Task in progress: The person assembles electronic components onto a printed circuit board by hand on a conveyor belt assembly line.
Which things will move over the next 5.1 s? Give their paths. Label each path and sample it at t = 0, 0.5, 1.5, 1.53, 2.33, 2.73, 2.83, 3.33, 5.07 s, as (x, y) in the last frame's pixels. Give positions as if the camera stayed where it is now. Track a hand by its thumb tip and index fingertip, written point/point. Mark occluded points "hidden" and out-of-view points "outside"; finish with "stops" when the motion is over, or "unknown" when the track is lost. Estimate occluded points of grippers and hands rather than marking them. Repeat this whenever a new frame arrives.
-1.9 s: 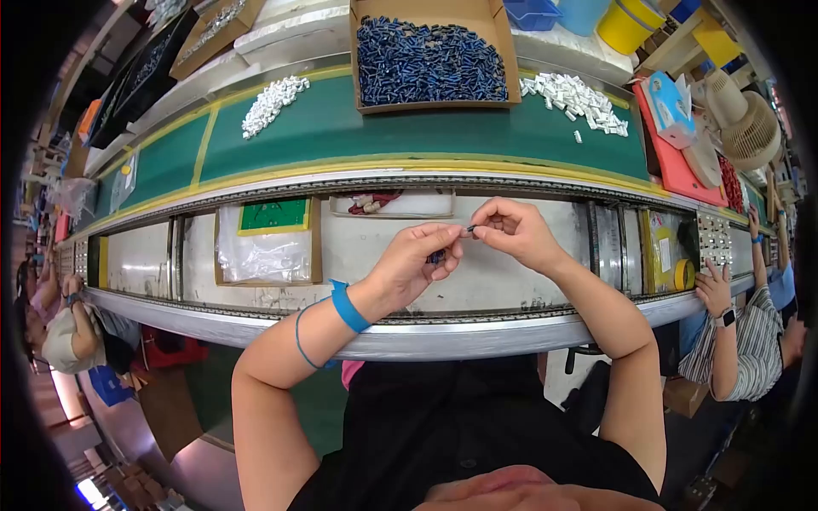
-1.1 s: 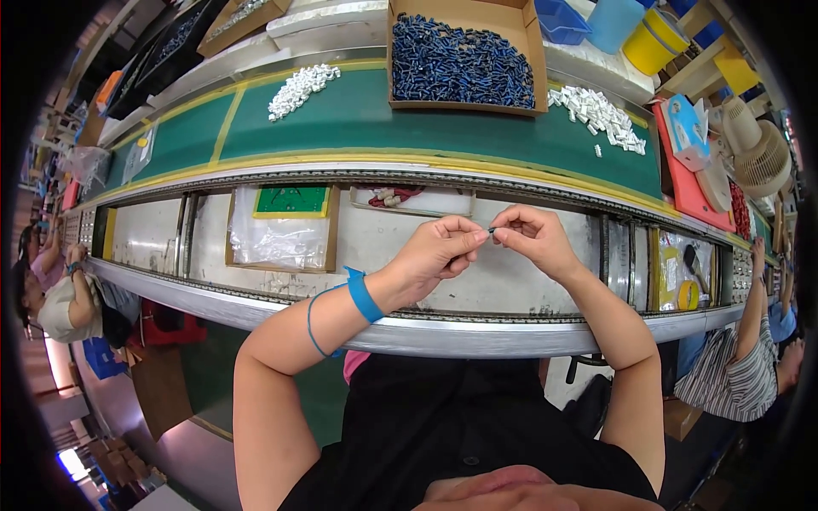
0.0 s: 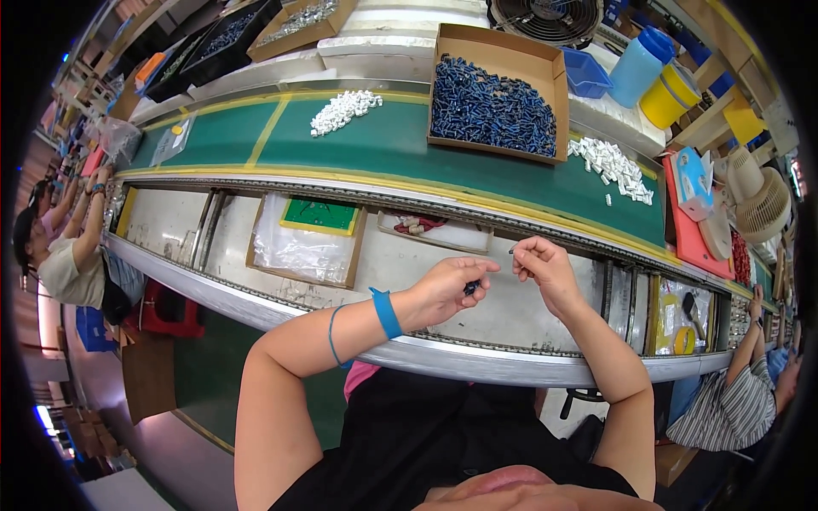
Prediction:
small blue capacitor: (511, 252) (503, 263) stops
right hand: (518, 251)/(515, 253) (509, 262)/(506, 263) stops

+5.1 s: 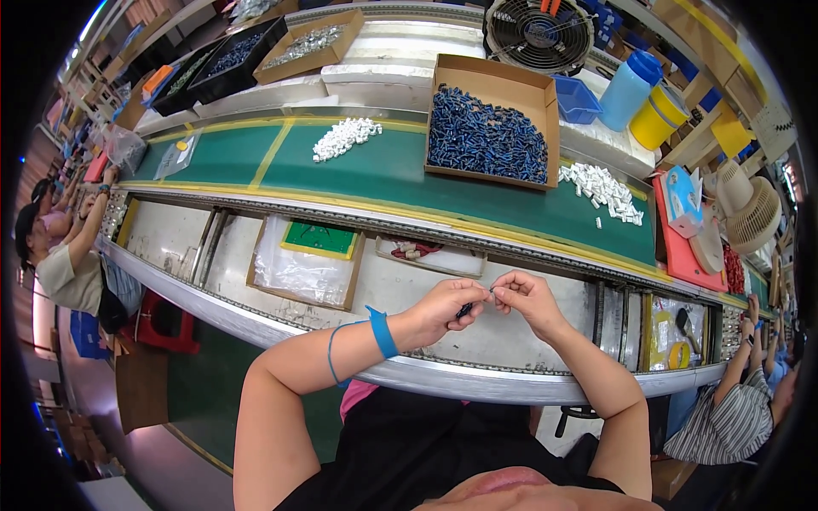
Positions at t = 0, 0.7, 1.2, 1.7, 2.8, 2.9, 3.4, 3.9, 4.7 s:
small blue capacitor: (492, 290) (492, 289) (492, 289) (493, 289) (494, 286) (494, 286) (494, 287) (503, 275) (500, 275)
left hand: (485, 294)/(486, 302) (485, 293)/(491, 300) (484, 292)/(492, 299) (485, 291)/(492, 301) (482, 283)/(490, 295) (485, 281)/(491, 297) (488, 286)/(491, 297) (483, 274)/(489, 294) unknown

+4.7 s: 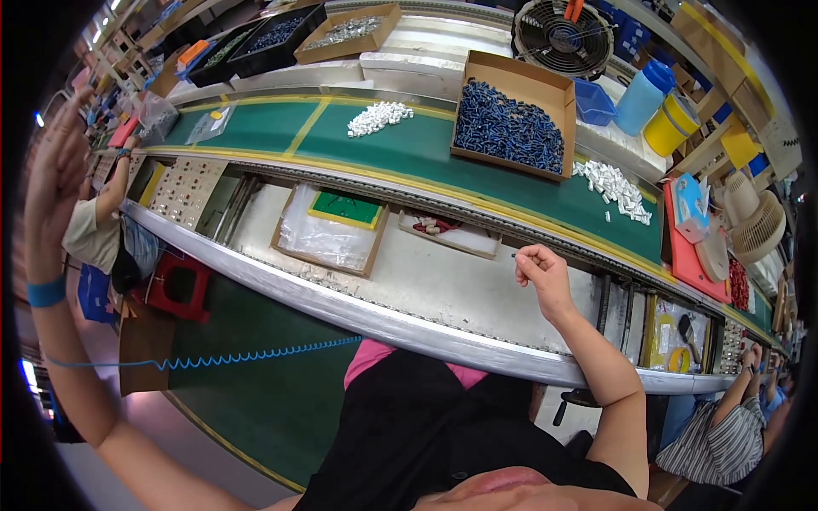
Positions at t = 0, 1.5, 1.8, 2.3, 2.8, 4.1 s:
tan printed circuit board: (187, 190) (207, 198) (275, 211) (471, 270) (500, 281) (500, 281)
small blue capacitor: (514, 255) hidden hidden hidden (568, 265) hidden
left hand: (72, 109)/(89, 91) (179, 227)/(184, 222) (229, 256)/(240, 242) (427, 314)/(449, 305) (511, 240)/(523, 243) (544, 262)/(545, 262)
right hand: (519, 257)/(517, 259) (532, 247)/(531, 248) (547, 248)/(546, 249) (571, 259)/(571, 257) (574, 269)/(577, 262) (566, 270)/(568, 262)

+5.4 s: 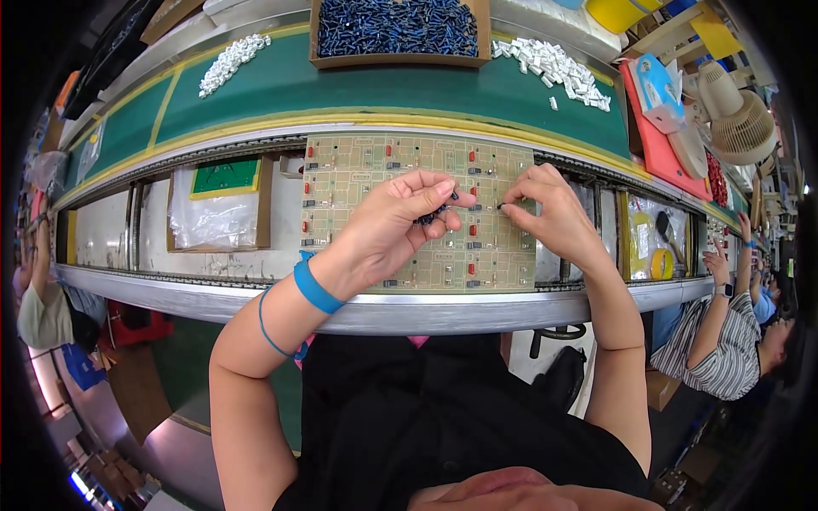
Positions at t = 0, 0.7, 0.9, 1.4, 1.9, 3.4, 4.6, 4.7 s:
small blue capacitor: (454, 195) (470, 206) (473, 207) (477, 218) (494, 246) stops
small blue capacitor: hidden hidden hidden hidden hidden (497, 229) (489, 283) (489, 283)
left hand: (448, 183)/(457, 183) (458, 199)/(461, 200) (461, 201)/(464, 201) (468, 213)/(472, 214) (451, 193)/(465, 189) (453, 191)/(466, 180) (458, 195)/(472, 184) (458, 195)/(472, 184)
right hand: (514, 213)/(516, 202) (508, 212)/(511, 204) (508, 212)/(513, 204) (484, 230)/(490, 216) (508, 252)/(508, 241) (507, 235)/(500, 222) (502, 285)/(507, 277) (502, 285)/(508, 277)

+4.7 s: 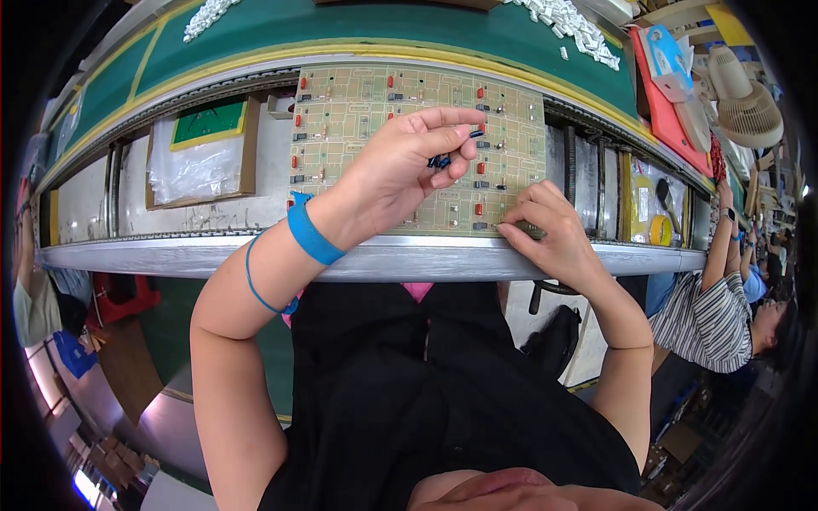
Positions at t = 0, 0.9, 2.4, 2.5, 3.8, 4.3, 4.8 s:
bunch of blue capacitors: (440, 161) (442, 161) (347, 121) (347, 122) (343, 117) (343, 123) (357, 136)
small blue capacitor: (476, 133) (478, 134) (408, 96) (400, 95) stops
small blue capacitor: hidden hidden (360, 100) (359, 101) (429, 142) (426, 137) hidden
small blue capacitor: hidden hidden hidden hidden hidden (360, 91) (379, 102)
left hand: (469, 127)/(482, 119) (474, 128)/(482, 118) (352, 70)/(378, 75) (352, 71)/(378, 75) (337, 65)/(368, 69) (364, 77)/(377, 81) (378, 98)/(393, 92)
right hand: (509, 231)/(515, 223) (508, 232)/(516, 224) (431, 98)/(435, 88) (430, 95)/(433, 84) (444, 148)/(443, 138) (440, 143)/(438, 133) (411, 112)/(410, 97)

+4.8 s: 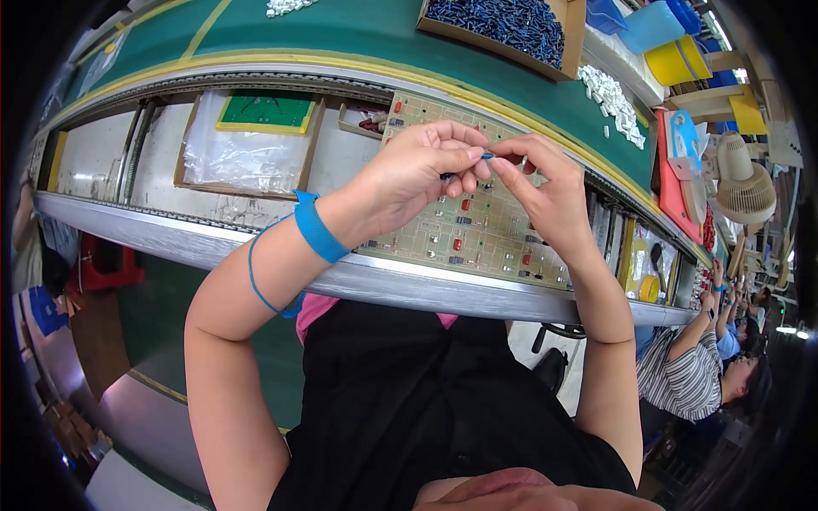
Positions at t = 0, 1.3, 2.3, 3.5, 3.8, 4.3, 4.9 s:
bunch of blue capacitors: (446, 175) hidden (440, 163) hidden hidden hidden (360, 124)
small blue capacitor: (487, 156) hidden (482, 225) stops
small blue capacitor: hidden hidden (500, 181) (475, 266) stops
small blue capacitor: hidden hidden hidden (469, 190) (452, 192) (432, 122) (425, 126)
left hand: (477, 148)/(484, 144) (479, 123)/(490, 140) (471, 142)/(479, 129) (481, 207)/(487, 140) (463, 212)/(476, 142) (384, 93)/(395, 80) (369, 79)/(388, 83)

